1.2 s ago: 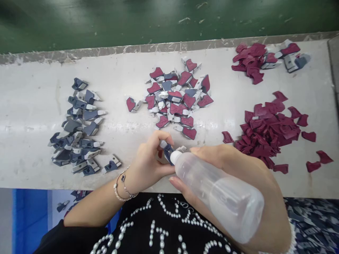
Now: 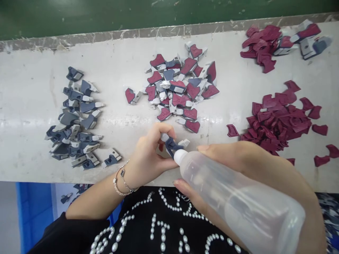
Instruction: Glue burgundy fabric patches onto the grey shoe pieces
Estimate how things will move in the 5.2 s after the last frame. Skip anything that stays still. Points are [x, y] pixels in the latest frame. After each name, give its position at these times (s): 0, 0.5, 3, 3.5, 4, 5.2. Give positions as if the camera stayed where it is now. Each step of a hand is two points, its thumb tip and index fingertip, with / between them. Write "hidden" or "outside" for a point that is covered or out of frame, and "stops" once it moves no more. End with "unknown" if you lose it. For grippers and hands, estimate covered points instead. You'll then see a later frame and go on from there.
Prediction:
clear plastic glue bottle: [239, 200] [244, 201] hidden hidden [295, 163] [218, 133]
grey and white shoe piece: [172, 145] [173, 146] [174, 146] [174, 148] [169, 147] [184, 149]
left hand: [183, 157]/[173, 140] [183, 158]/[174, 140] [188, 158]/[173, 140] [188, 158]/[174, 141] [189, 172]/[169, 140] [186, 157]/[184, 145]

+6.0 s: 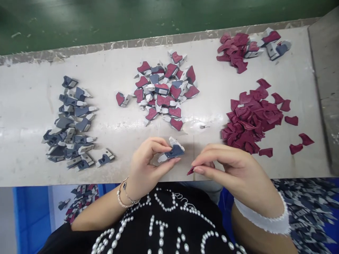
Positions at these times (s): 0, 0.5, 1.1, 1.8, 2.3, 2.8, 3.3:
grey and white shoe piece: [173, 150] [175, 155] [176, 160] [175, 167] [177, 168] [177, 167] [175, 164]
burgundy fabric patch: [191, 171] [179, 156] [178, 163] [178, 171] [178, 173] [177, 173] [176, 169]
left hand: [176, 161]/[170, 152] [182, 165]/[176, 156] [180, 170]/[176, 162] [179, 180]/[175, 167] [183, 182]/[180, 171] [184, 178]/[181, 171] [178, 177]/[171, 168]
right hand: [192, 167]/[192, 172] [188, 154]/[186, 157] [186, 158]/[185, 152] [185, 161]/[179, 166] [185, 164]/[183, 169] [187, 166]/[184, 169] [179, 172]/[172, 160]

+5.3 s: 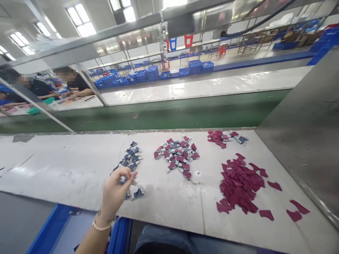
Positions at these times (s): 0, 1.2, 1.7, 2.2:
left hand: [135, 173]/[129, 180] [125, 249]/outside [148, 229]/[149, 241] [147, 191]/[143, 184]

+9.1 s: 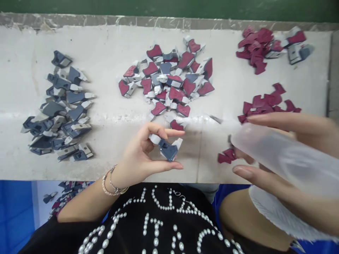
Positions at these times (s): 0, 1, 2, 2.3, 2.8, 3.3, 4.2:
clear plastic glue bottle: [283, 157] [212, 141] stops
grey and white shoe piece: [168, 148] [176, 145] [178, 172] [180, 181] [184, 190] [180, 178] [179, 177]
burgundy fabric patch: hidden [261, 128] [180, 175] [183, 184] [187, 195] [181, 182] [180, 183]
left hand: [181, 169]/[165, 141] [177, 153]/[175, 142] [182, 184]/[179, 174] [184, 194]/[182, 185] [188, 203]/[187, 194] [180, 188]/[175, 179] [180, 185]/[175, 182]
right hand: [235, 159]/[247, 117] [266, 130]/[255, 126] [188, 173]/[194, 181] [190, 184]/[188, 173] [193, 185]/[189, 189] [189, 185]/[174, 172] [187, 184]/[170, 174]

